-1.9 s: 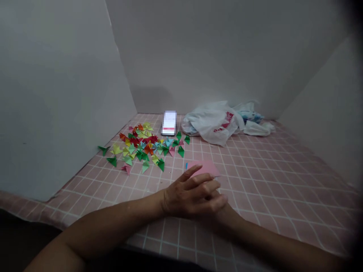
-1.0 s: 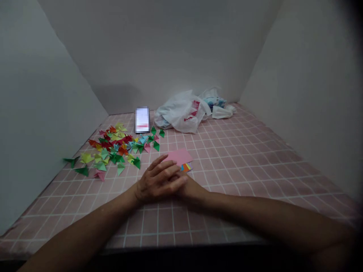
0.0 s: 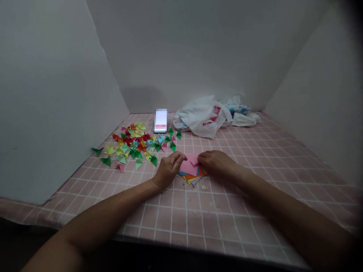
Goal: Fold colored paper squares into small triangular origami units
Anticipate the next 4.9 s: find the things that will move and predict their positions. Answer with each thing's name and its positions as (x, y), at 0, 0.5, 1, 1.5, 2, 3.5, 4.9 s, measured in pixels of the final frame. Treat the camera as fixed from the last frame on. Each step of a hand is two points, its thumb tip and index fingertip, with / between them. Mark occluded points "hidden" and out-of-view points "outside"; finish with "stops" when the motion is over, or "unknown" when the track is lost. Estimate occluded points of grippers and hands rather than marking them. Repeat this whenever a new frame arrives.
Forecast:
pink paper square: (189, 163) (190, 156) (189, 161) (191, 161) (191, 164) (189, 162) (189, 162)
left hand: (184, 156)/(186, 162) (185, 154)/(182, 155) (187, 157)/(181, 163) (185, 160)/(183, 159) (180, 160)/(183, 161) (189, 159)/(188, 164) (188, 158)/(187, 160)
right hand: (204, 163)/(201, 166) (198, 153)/(200, 156) (192, 158)/(193, 162) (194, 158)/(196, 157) (196, 161)/(195, 160) (190, 160)/(189, 161) (192, 160)/(192, 163)

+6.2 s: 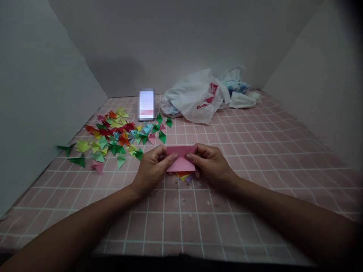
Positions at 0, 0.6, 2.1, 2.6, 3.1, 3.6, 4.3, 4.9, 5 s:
pink paper square: (180, 159) (181, 157) (180, 151) (180, 153) stops
left hand: (179, 156)/(171, 160) (175, 153)/(176, 154) (175, 152)/(170, 157) (175, 152)/(169, 157) (174, 152)/(168, 157) (174, 153)/(167, 157) (175, 152)/(169, 138) (175, 153)/(172, 152) (175, 152)/(172, 154)
right hand: (184, 155)/(190, 161) (188, 152)/(187, 155) (187, 154)/(195, 160) (187, 155)/(194, 158) (186, 155)/(193, 158) (188, 155)/(196, 159) (187, 155)/(189, 143) (187, 153)/(189, 153) (187, 153)/(190, 154)

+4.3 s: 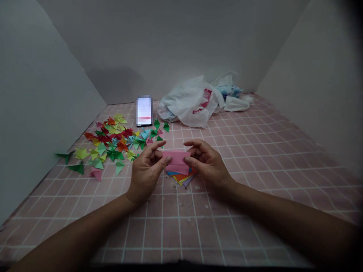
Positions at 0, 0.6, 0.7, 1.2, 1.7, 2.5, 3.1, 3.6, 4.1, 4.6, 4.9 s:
pink paper square: (177, 159) (177, 159) (177, 160) (177, 162) (175, 173) (176, 175) (181, 170) (176, 161) (178, 164) (177, 170) (178, 169)
left hand: (172, 157)/(166, 144) (172, 157)/(169, 157) (172, 157)/(169, 159) (173, 158)/(168, 161) (178, 165)/(176, 173) (179, 166)/(173, 174) (179, 163)/(173, 172) (174, 160)/(167, 170) (175, 158)/(164, 168) (180, 162)/(167, 171) (179, 163)/(169, 171)
right hand: (183, 159)/(185, 147) (183, 158)/(186, 157) (183, 158)/(187, 158) (182, 158)/(187, 160) (179, 166)/(184, 168) (178, 163)/(188, 169) (176, 164)/(181, 175) (178, 160)/(185, 172) (179, 158)/(193, 169) (177, 163)/(192, 174) (180, 165)/(188, 168)

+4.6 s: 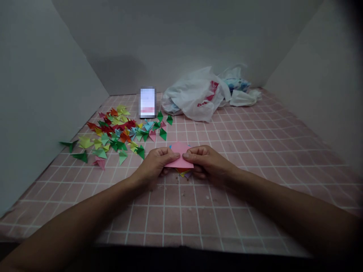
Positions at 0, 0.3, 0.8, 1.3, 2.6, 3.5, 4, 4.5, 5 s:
pink paper square: (180, 161) (181, 160) (184, 159) (180, 153) (184, 161) (179, 159) (180, 160) (179, 161) (180, 155)
left hand: (183, 153)/(170, 161) (182, 155)/(172, 162) (184, 156)/(183, 153) (183, 155)/(176, 160) (184, 157)/(179, 162) (181, 152)/(173, 158) (184, 154)/(176, 159) (182, 156)/(176, 154) (184, 157)/(180, 157)
right hand: (181, 154)/(195, 165) (183, 156)/(192, 160) (184, 153)/(193, 161) (183, 152)/(190, 162) (185, 149)/(189, 155) (186, 150)/(190, 156) (184, 151)/(189, 155) (184, 155)/(185, 149) (186, 152)/(182, 148)

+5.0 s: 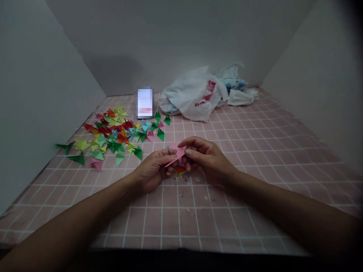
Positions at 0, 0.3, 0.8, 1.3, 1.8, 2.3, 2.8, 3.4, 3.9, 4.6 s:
left hand: (181, 157)/(178, 158) (181, 156)/(180, 158) (182, 155)/(174, 155) (179, 153)/(171, 159) (177, 153)/(170, 161) (179, 155)/(175, 158) (179, 156)/(177, 160) (179, 156)/(176, 162) (179, 157)/(179, 157) (177, 155)/(174, 152)
right hand: (183, 152)/(180, 149) (183, 150)/(186, 157) (185, 147)/(191, 157) (181, 154)/(188, 160) (181, 153)/(191, 161) (181, 153)/(186, 159) (181, 154)/(189, 161) (181, 155)/(186, 160) (182, 153)/(189, 161) (183, 152)/(190, 161)

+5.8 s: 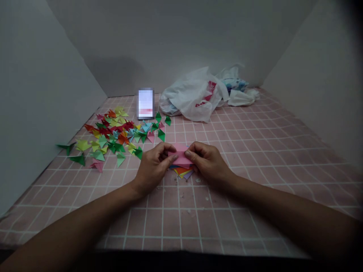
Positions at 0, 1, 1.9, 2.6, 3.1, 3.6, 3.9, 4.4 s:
pink paper square: (180, 158) (180, 159) (181, 157) (179, 159) (184, 152) (179, 151) (183, 159) (177, 150)
left hand: (176, 156)/(175, 153) (176, 155)/(174, 156) (177, 155)/(174, 163) (178, 155)/(173, 162) (178, 155)/(174, 162) (176, 153)/(171, 160) (182, 158)/(176, 164) (175, 152)/(170, 160)
right hand: (184, 152)/(191, 161) (184, 153)/(189, 161) (184, 147)/(185, 154) (184, 148)/(190, 159) (175, 162)/(180, 170) (179, 155)/(189, 170) (179, 156)/(182, 165) (179, 156)/(185, 166)

